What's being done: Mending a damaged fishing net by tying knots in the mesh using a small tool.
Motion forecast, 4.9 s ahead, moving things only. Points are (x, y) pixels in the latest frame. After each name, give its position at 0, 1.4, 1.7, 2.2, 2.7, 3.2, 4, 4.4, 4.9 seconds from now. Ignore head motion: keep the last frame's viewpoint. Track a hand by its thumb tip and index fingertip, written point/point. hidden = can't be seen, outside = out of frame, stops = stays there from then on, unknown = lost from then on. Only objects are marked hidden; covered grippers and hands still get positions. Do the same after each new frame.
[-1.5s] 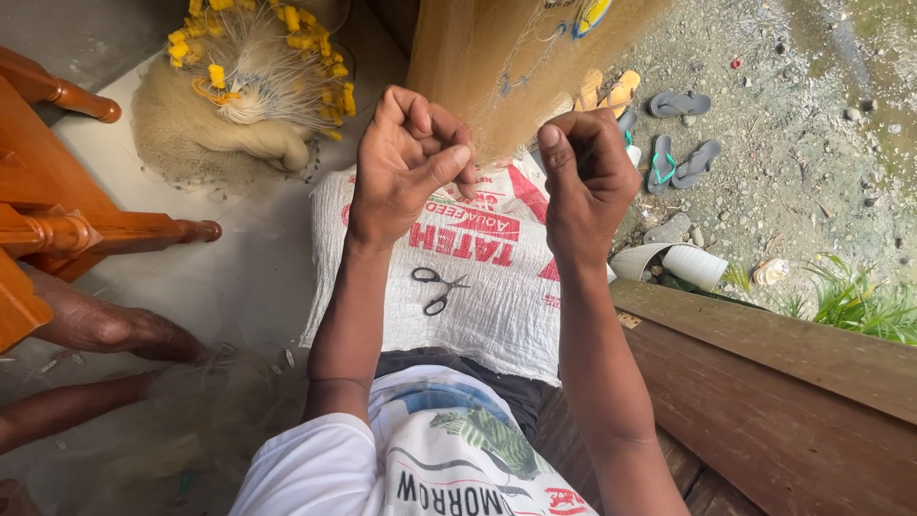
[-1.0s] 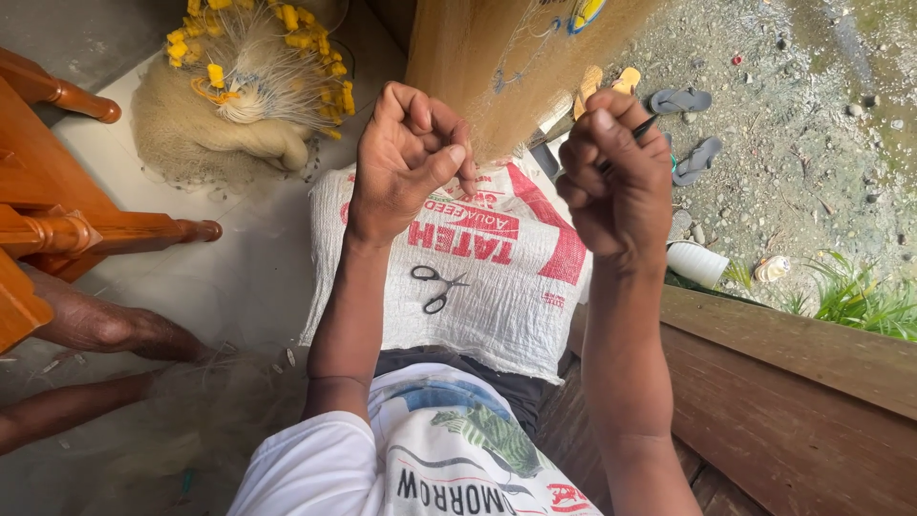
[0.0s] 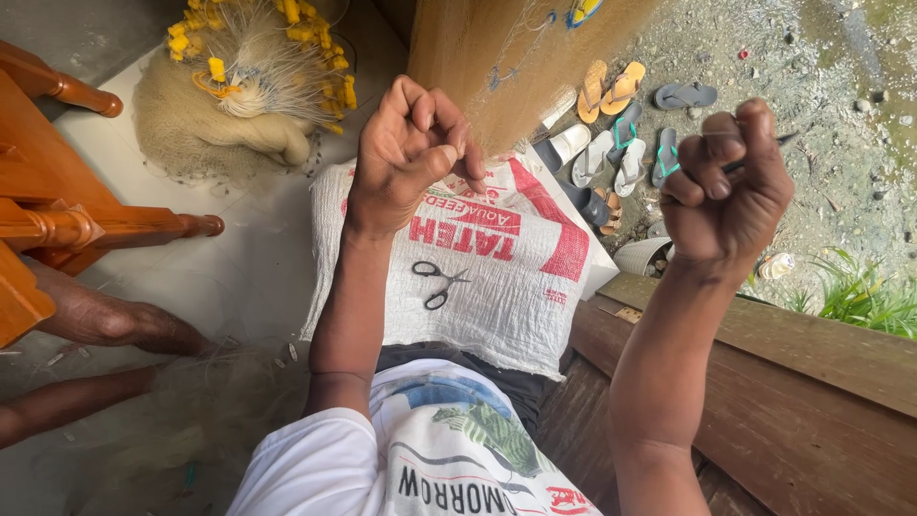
black netting needle: (752, 155) (714, 288) (705, 309) (504, 377) (472, 370) (471, 383) (473, 406) (478, 410) (527, 351)
golden-brown fine mesh fishing net: (509, 62) (509, 78) (514, 90) (534, 120) (538, 123) (539, 134) (530, 123) (547, 110) (529, 91)
left hand: (457, 148)/(420, 130) (472, 164)/(432, 146) (471, 173)/(433, 154) (484, 192)/(449, 176) (477, 182)/(456, 168) (491, 164)/(495, 163) (459, 166)/(465, 177) (461, 163)/(460, 162) (439, 128)/(450, 134)
right hand: (753, 122)/(755, 122) (717, 265)/(713, 265) (693, 294)/(688, 298) (479, 372)/(467, 376) (448, 356)/(441, 355) (450, 369)/(443, 366) (450, 388)/(442, 389) (454, 390)/(444, 384) (506, 343)/(497, 334)

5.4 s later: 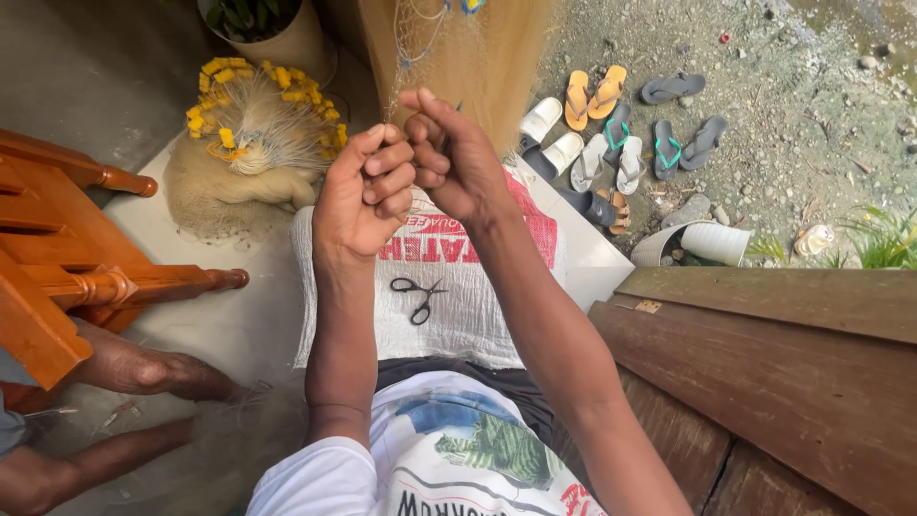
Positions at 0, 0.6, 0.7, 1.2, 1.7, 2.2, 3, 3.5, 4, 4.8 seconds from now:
black netting needle: (441, 146) (541, 167) (538, 171) (517, 181) (549, 186) (519, 181) (514, 180) (534, 179) (509, 173) (504, 225)
golden-brown fine mesh fishing net: (456, 60) (457, 73) (450, 75) (435, 85) (448, 73) (436, 73) (435, 81) (451, 77) (424, 73) (407, 75)
left hand: (382, 127)/(389, 135) (457, 117)/(486, 128) (459, 122)/(487, 123) (437, 134)/(483, 143) (457, 119)/(470, 119) (426, 143)/(421, 140) (409, 119)/(471, 150) (475, 135)/(482, 137) (430, 144)/(434, 146) (408, 161)/(420, 161)
right hand: (424, 92)/(402, 96) (519, 136)/(515, 139) (514, 143)/(509, 146) (495, 154)/(491, 160) (534, 153)/(527, 155) (500, 154)/(494, 158) (491, 158)/(488, 160) (506, 155)/(503, 156) (480, 153)/(479, 160) (507, 229)/(505, 189)

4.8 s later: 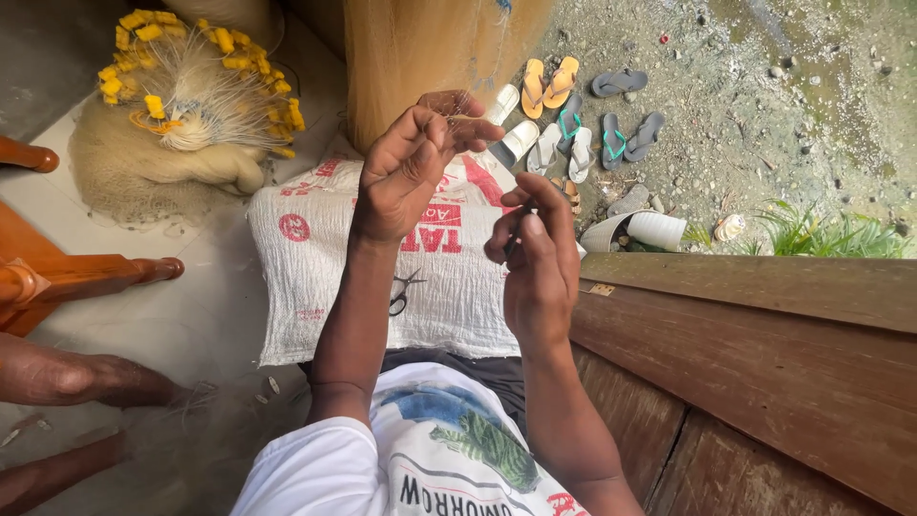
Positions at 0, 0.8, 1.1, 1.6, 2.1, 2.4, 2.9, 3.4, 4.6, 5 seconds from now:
black netting needle: (524, 218) (478, 137) (465, 140) (390, 278) (466, 187) (474, 195) (483, 205) (477, 179) (439, 285) (442, 275)
left hand: (434, 149)/(442, 148) (422, 141)/(434, 147) (444, 154)/(443, 161) (442, 144)/(449, 150) (441, 150)/(451, 159) (437, 153)/(448, 157) (424, 149)/(432, 153) (416, 151)/(425, 155) (438, 129)/(445, 131) (442, 121)/(471, 119)
right hand: (531, 222)/(522, 180) (475, 123)/(460, 113) (467, 145)/(437, 139) (385, 308)/(373, 306) (469, 167)/(469, 158) (477, 202)/(479, 194) (486, 217)/(505, 181) (479, 186)/(493, 169) (424, 281)/(417, 271) (431, 272)/(421, 263)

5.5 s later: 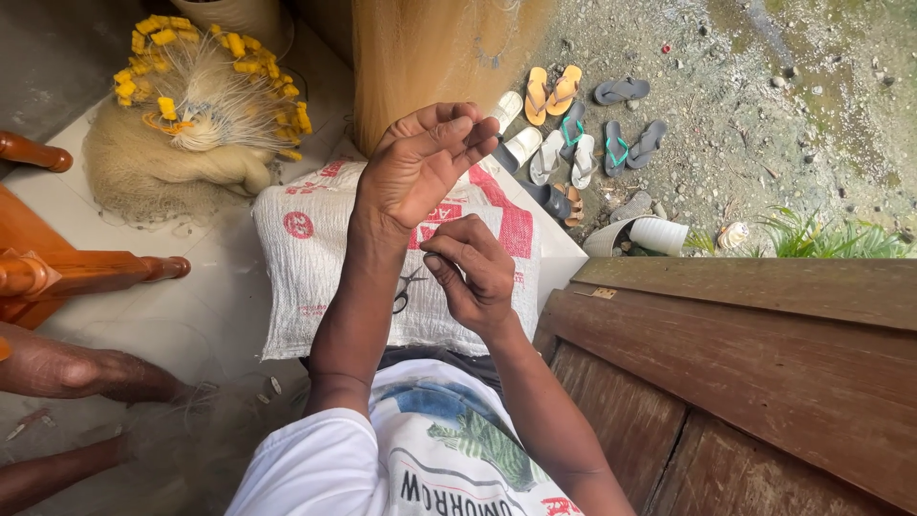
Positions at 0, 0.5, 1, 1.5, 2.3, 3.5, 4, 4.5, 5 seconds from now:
black netting needle: (444, 258) (475, 271) (560, 314) (540, 273) (510, 352) (556, 364) (682, 243) (646, 246) (526, 328)
golden-brown fine mesh fishing net: (447, 57) (436, 60) (431, 55) (421, 52) (404, 56) (400, 49) (404, 16) (421, 16) (439, 32)
left hand: (464, 123)/(471, 111) (438, 126)/(446, 137) (438, 126)/(440, 136) (427, 126)/(430, 137) (435, 133)/(440, 146) (410, 141)/(409, 151) (378, 54)/(393, 74) (384, 58)/(399, 77) (425, 78)/(437, 82)
right hand: (430, 256)/(420, 247) (464, 274)/(459, 259) (569, 355)/(573, 336) (521, 264)/(525, 246) (493, 346)/(486, 349) (534, 363)/(528, 374) (657, 237)/(649, 235) (627, 245)/(616, 243) (495, 325)/(490, 329)

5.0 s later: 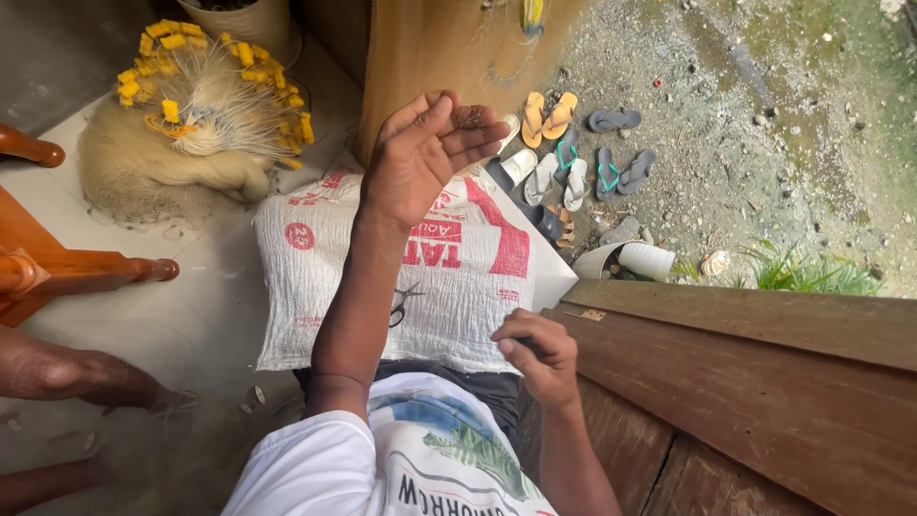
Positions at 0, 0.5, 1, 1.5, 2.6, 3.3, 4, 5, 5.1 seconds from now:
black netting needle: (527, 345) (471, 327) (461, 332) (456, 331) (458, 431) (657, 116) (484, 137) (477, 119) (505, 143)
golden-brown fine mesh fishing net: (464, 63) (470, 77) (502, 71) (494, 71) (475, 64) (464, 51) (467, 41) stops
left hand: (448, 104)/(457, 108) (486, 124)/(512, 127) (494, 121)/(506, 124) (483, 124)/(482, 126) (466, 167)/(469, 182) (426, 127)/(427, 137) (450, 129)/(454, 139) (481, 139)/(483, 140) (475, 125)/(481, 134)
right hand: (498, 342)/(493, 345) (443, 325)/(436, 331) (436, 326)/(430, 333) (429, 323)/(424, 329) (429, 426)/(420, 421) (650, 110)/(651, 52) (499, 145)/(485, 124) (470, 124)/(473, 97) (505, 154)/(512, 132)

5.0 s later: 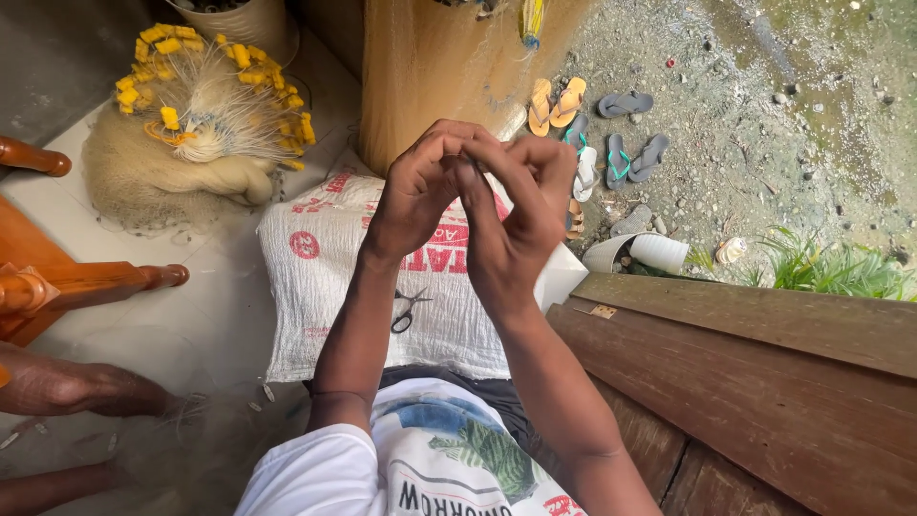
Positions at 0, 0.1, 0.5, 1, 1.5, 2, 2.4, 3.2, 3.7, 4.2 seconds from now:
black netting needle: (474, 162) (504, 192) (490, 195) (483, 181) (488, 184) (488, 182) (488, 172) (495, 238) (583, 161) (672, 85)
golden-brown fine mesh fishing net: (458, 69) (458, 70) (459, 73) (457, 70) (458, 73) (460, 75) (462, 77) (465, 78) (472, 89) (469, 79)
left hand: (480, 174)/(484, 171) (473, 161)/(481, 166) (459, 167)/(464, 176) (455, 169)/(460, 176) (454, 165)/(458, 179) (460, 162)/(458, 176) (462, 163)/(457, 181) (459, 154)/(462, 165) (474, 169)/(481, 185) (457, 172)/(453, 185)
right hand: (467, 167)/(469, 140) (505, 203)/(511, 180) (495, 198)/(485, 177) (483, 177)/(486, 168) (484, 178)/(486, 166) (484, 175)/(487, 162) (490, 169)/(492, 160) (504, 238)/(490, 230) unknown

